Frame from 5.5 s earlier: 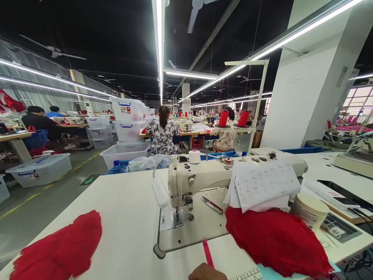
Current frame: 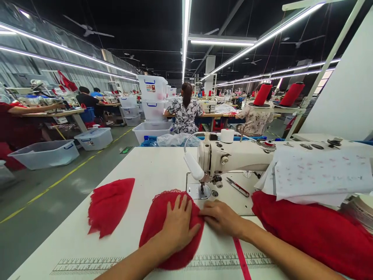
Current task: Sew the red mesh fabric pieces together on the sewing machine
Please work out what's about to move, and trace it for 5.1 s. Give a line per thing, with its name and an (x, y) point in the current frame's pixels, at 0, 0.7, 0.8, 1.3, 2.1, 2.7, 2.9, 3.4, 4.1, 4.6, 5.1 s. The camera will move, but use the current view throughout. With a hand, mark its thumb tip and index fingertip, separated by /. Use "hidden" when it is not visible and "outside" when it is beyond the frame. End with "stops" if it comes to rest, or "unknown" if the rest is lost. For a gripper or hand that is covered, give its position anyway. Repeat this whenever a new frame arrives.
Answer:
red mesh fabric piece with lace edge: (171, 229) (175, 200) (175, 200) (174, 200) (180, 196) (180, 194) (181, 195) (180, 193) (179, 182) (179, 181) (182, 211)
left hand: (199, 225)/(193, 203) (196, 199)/(198, 187) (197, 202)/(198, 186) (200, 209)/(198, 187) (203, 208)/(202, 185) (202, 207)/(203, 184) (201, 208)/(203, 188) (194, 217)/(204, 211) (194, 201)/(202, 198) (193, 196)/(200, 189) (170, 207)/(172, 202)
right hand: (206, 216)/(199, 217) (210, 200)/(206, 205) (210, 200)/(205, 204) (209, 204)/(203, 208) (211, 207)/(211, 213) (211, 206)/(210, 212) (211, 206)/(210, 212) (210, 207)/(209, 211) (206, 203)/(205, 200) (206, 204)/(206, 201) (212, 200)/(209, 203)

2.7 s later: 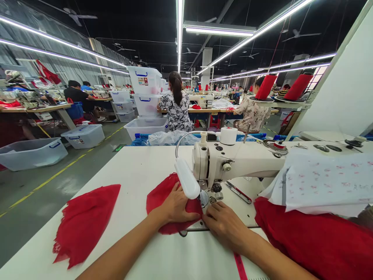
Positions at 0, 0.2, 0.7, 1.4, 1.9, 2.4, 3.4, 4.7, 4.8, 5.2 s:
red mesh fabric piece with lace edge: (173, 204) (173, 205) (173, 203) (171, 190) (171, 189) (174, 227) (177, 249) (173, 243) (170, 239) (168, 234)
left hand: (197, 218)/(199, 190) (196, 221)/(199, 196) (189, 233)/(200, 224) (189, 213)/(198, 208) (187, 207)/(196, 197) (158, 225)/(162, 215) (158, 230)/(160, 220) (175, 242)/(184, 223) (189, 271)/(203, 253) outside/(204, 265)
right hand: (209, 218)/(207, 225) (208, 218)/(207, 225) (207, 219)/(206, 224) (202, 214)/(202, 210) (203, 215)/(202, 211) (209, 211)/(206, 213) outside/(169, 261) (212, 254)/(204, 257) (211, 255)/(203, 258) (208, 245)/(200, 245)

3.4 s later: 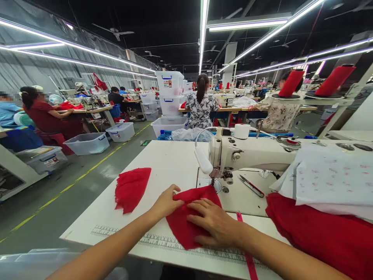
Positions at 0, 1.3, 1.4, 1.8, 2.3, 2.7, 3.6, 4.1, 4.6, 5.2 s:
red mesh fabric piece with lace edge: (192, 215) (190, 210) (188, 207) (186, 204) (186, 202) (187, 197) (187, 183) (189, 185) stops
left hand: (179, 201)/(180, 194) (191, 208)/(198, 197) (201, 229)/(212, 220) (197, 235)/(213, 228) (194, 234)/(209, 227) (198, 228)/(210, 213) (214, 203)/(213, 189) (191, 203)/(198, 195) (191, 218)/(204, 202) (206, 221)/(210, 203)
right hand: (195, 242)/(186, 221) (220, 224)/(213, 226) (219, 225)/(213, 227) (217, 217)/(210, 217) (217, 199)/(215, 204) (217, 193)/(212, 194) (221, 190)/(216, 191) (220, 192)/(216, 193) (216, 197)/(208, 196) (217, 195)/(211, 195)

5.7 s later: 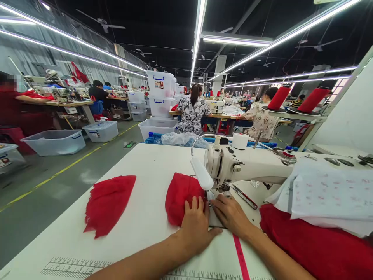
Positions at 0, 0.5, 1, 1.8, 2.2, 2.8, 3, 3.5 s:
red mesh fabric piece with lace edge: (185, 199) (188, 198) (186, 194) (188, 201) (186, 197) (186, 199) (186, 197) (185, 188)
left hand: (223, 230)/(208, 204) (189, 219)/(195, 205) (191, 215)/(192, 220) (197, 233)/(207, 237) (189, 216)/(197, 219) (192, 224)/(205, 228) (192, 223)/(204, 225) (195, 211)/(206, 210)
right hand: (216, 205)/(210, 205) (216, 206)/(210, 207) (214, 210)/(205, 208) (212, 211)/(204, 205) (214, 219)/(207, 219) (214, 214)/(206, 216) (214, 211)/(207, 213) (213, 206)/(208, 205)

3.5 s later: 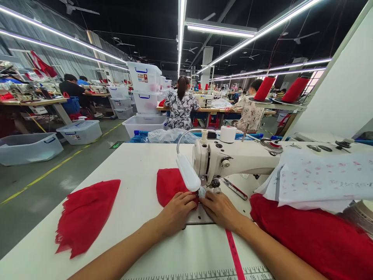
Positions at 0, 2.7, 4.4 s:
red mesh fabric piece with lace edge: (175, 188) (185, 253) (323, 231)
left hand: (186, 211)/(198, 208) (161, 243)/(170, 229) (288, 218)/(270, 192)
right hand: (205, 204)/(200, 203) outside outside

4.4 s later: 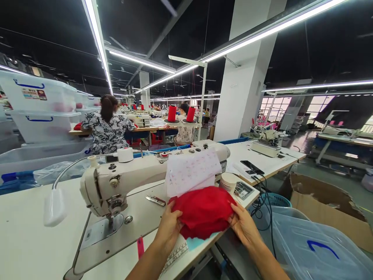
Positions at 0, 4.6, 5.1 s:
red mesh fabric piece with lace edge: (203, 210) hidden (180, 237)

